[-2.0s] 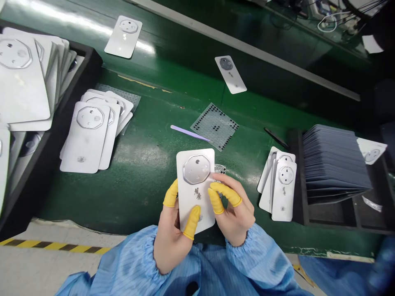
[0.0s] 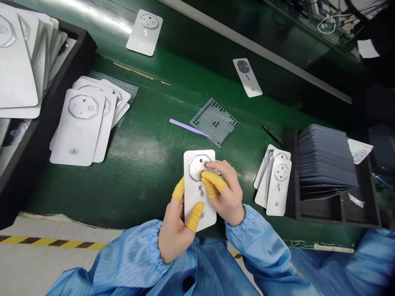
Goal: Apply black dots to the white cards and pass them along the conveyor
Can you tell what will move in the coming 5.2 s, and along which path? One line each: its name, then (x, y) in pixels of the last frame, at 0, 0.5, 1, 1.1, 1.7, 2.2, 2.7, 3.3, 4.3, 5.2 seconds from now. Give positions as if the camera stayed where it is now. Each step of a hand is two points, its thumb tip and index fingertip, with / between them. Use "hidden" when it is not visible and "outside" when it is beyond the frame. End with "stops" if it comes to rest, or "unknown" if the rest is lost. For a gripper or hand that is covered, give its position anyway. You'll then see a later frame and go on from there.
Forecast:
white card with octagonal camera ring: (200, 189) (201, 188) (202, 188) (202, 192) (159, 185) (194, 207) (172, 196) (169, 209) (197, 210) (208, 212)
clear sheet of black dots: hidden hidden hidden hidden (207, 175) (211, 178) (206, 174) (208, 174) (211, 166) (211, 166)
left hand: (201, 203)/(190, 175) (202, 208)/(189, 175) (201, 207)/(192, 177) (202, 205)/(194, 175) (165, 172)/(154, 154) (206, 198)/(208, 193) (186, 187)/(185, 178) (178, 194)/(178, 186) unknown
right hand: (209, 182)/(202, 175) (212, 195)/(204, 180) (212, 194)/(214, 174) (213, 190)/(225, 166) (216, 191)/(213, 181) (216, 199)/(208, 192) (206, 181)/(202, 180) (206, 180)/(201, 181) (200, 214)/(196, 197) (211, 192)/(220, 165)

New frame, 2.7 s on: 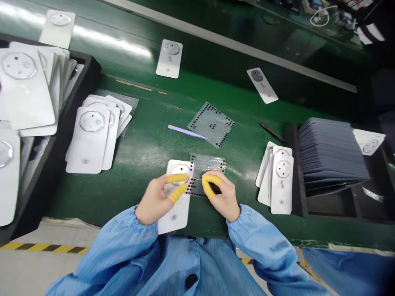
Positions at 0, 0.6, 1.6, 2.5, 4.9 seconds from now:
white card with octagonal camera ring: (175, 197) (170, 208) (197, 209) (207, 210) hidden
clear sheet of black dots: (206, 175) (208, 175) (209, 166) (209, 166) (206, 177)
left hand: (187, 188)/(186, 180) (177, 194)/(179, 187) unknown
right hand: (206, 181)/(202, 181) (207, 181)/(202, 182) (199, 213)/(195, 197) (210, 192)/(218, 165) (195, 190)/(194, 172)

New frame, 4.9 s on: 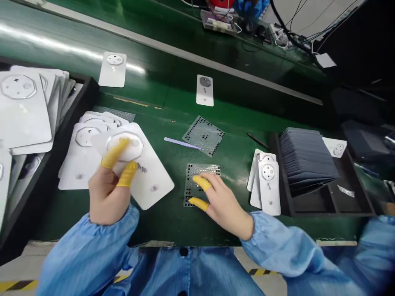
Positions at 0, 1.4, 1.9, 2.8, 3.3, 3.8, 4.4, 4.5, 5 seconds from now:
white card with octagonal camera ring: hidden (181, 206) (177, 202) (185, 201) (186, 200) (187, 200) (144, 188) (160, 201) (186, 219)
clear sheet of black dots: (202, 185) (203, 189) (201, 192) (208, 183) (208, 183) (208, 183) (203, 187) (206, 182) (197, 177)
right hand: (193, 198)/(191, 180) (198, 196)/(190, 194) (195, 190)/(191, 187) (194, 213)/(187, 196) (195, 212)/(188, 195) (197, 216)/(189, 191) (203, 204)/(197, 193) (205, 201)/(200, 192) (209, 205)/(197, 198)

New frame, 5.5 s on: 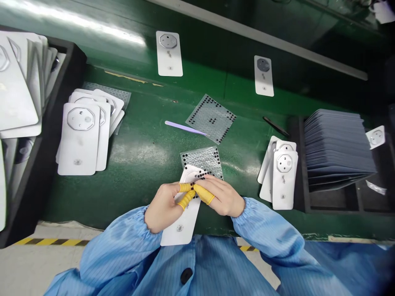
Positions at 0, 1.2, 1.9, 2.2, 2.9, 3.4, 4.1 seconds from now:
white card with octagonal camera ring: (183, 207) (183, 199) (193, 199) (195, 200) (204, 207) (199, 211) (196, 211)
right hand: (206, 194)/(196, 190) (205, 196)/(191, 185) (198, 204)/(191, 184) (201, 207)/(193, 187) (210, 214)/(203, 187) (219, 210)/(205, 187) (223, 194)/(207, 185)

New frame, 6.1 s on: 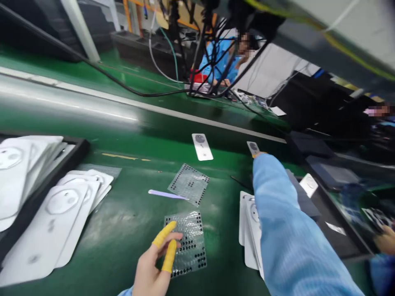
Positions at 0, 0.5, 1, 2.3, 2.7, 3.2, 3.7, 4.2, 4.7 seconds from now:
white card with octagonal camera ring: (223, 155) (221, 141) (60, 216) stops
white card with octagonal camera ring: (202, 146) (202, 146) (207, 147) (100, 257) (156, 290) (162, 286) (164, 282) (145, 281) (159, 293)
clear sheet of black dots: (186, 243) (186, 243) (186, 243) (177, 248) (184, 249) (180, 253) (182, 251) (196, 234) (199, 235)
left hand: (174, 250)/(178, 233) (170, 235)/(172, 215) (39, 242)/(53, 219) (93, 249)/(93, 228) (168, 264)/(168, 257) (169, 269)/(172, 255) (167, 265)/(173, 250) (138, 271)/(121, 232) outside/(158, 274)

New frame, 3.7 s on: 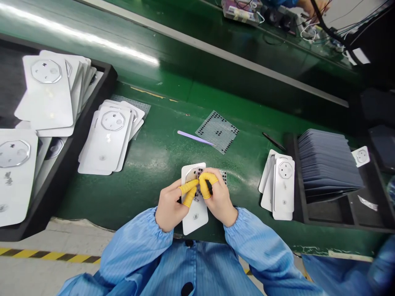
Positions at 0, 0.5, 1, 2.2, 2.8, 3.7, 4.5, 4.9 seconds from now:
white card with octagonal camera ring: (194, 199) (181, 194) (196, 202) (191, 195) (180, 192) (195, 212) (184, 207) (198, 203)
clear sheet of black dots: (210, 183) (227, 172) (232, 172) (232, 172) (223, 177) (211, 179) (210, 180) (213, 169)
left hand: (196, 190)/(201, 182) (176, 186)/(158, 157) (193, 206)/(194, 190) (191, 187)/(182, 171) (185, 182)/(179, 167) (194, 194)/(198, 194) (180, 190)/(185, 181) (192, 202)/(194, 177)
right hand: (202, 184)/(197, 179) (228, 172)/(224, 166) (204, 217)/(198, 198) (203, 207)/(214, 181) (224, 203)/(223, 194) (202, 191)/(198, 185) (206, 187)/(201, 184) (205, 196)/(197, 191)

